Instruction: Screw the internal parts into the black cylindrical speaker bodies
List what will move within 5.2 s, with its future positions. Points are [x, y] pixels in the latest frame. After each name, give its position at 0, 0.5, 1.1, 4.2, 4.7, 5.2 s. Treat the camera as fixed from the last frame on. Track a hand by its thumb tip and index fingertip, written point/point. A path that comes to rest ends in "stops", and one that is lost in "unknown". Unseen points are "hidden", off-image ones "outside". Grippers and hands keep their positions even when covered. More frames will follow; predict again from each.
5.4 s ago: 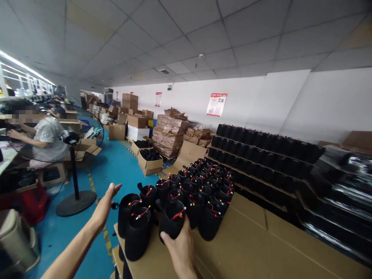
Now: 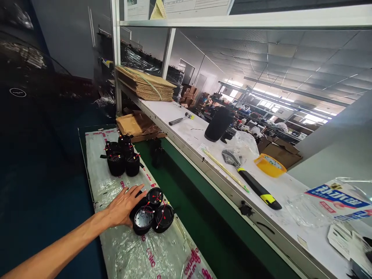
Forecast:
left hand: [129, 224]/[147, 194] [125, 219]/[141, 205] [128, 233]/[138, 221] unknown

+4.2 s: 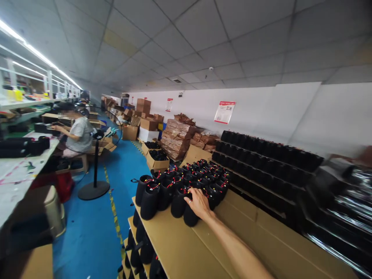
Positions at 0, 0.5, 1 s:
right hand: [186, 197]/[188, 191] [196, 212]/[195, 200] [182, 238]/[195, 216]

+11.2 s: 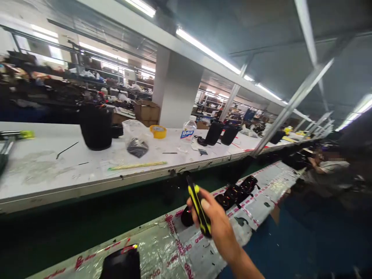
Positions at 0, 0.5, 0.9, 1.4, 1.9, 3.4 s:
black and yellow utility knife: [199, 208] outside outside outside outside [196, 211]
black cylindrical speaker body: hidden outside outside outside outside [181, 228]
right hand: [202, 197]/[191, 190] outside/[164, 278] unknown

